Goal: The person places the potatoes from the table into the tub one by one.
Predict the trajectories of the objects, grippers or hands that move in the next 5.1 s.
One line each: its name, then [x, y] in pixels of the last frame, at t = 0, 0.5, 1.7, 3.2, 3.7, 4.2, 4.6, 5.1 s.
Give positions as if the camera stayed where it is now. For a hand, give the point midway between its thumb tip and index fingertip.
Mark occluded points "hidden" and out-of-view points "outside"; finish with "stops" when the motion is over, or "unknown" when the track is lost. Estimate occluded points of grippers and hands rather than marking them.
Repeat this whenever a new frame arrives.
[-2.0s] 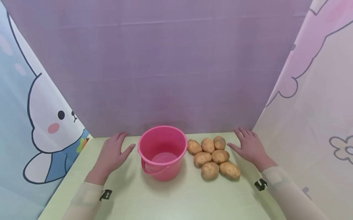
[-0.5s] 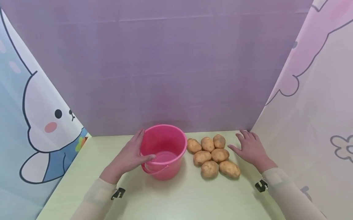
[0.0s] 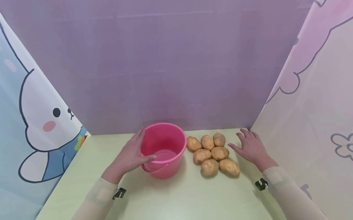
tan oval potato: [229, 167] [229, 167] [229, 166] [230, 158] [225, 151] [217, 148] [214, 143] [209, 136]
right hand: [233, 140] [228, 145] [225, 161] [226, 157] [220, 150] [212, 146] [207, 151] [203, 137]

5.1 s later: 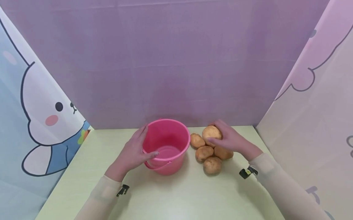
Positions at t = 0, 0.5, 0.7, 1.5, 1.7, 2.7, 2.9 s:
tan oval potato: [212, 134] [205, 127] [202, 123] [187, 121] [184, 121] [168, 123] [166, 125]
right hand: [207, 135] [199, 127] [196, 122] [181, 122] [177, 122] [162, 125] [160, 126]

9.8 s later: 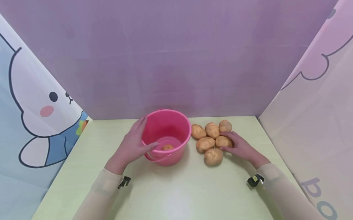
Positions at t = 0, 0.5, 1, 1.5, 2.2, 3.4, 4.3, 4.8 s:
tan oval potato: [223, 142] [224, 143] [224, 143] [225, 141] [225, 140] [223, 138] [220, 133] [215, 129]
right hand: [220, 141] [219, 141] [219, 141] [220, 140] [221, 138] [218, 137] [215, 133] [211, 130]

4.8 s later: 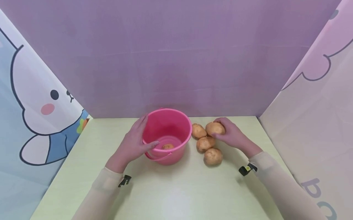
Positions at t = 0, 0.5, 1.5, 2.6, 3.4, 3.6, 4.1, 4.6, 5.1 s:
tan oval potato: [216, 129] [212, 126] [208, 121] [201, 117] [190, 116] [188, 117] [180, 117] [175, 120] [169, 121]
right hand: [211, 129] [208, 126] [202, 120] [195, 117] [185, 117] [182, 118] [175, 118] [168, 121] [162, 122]

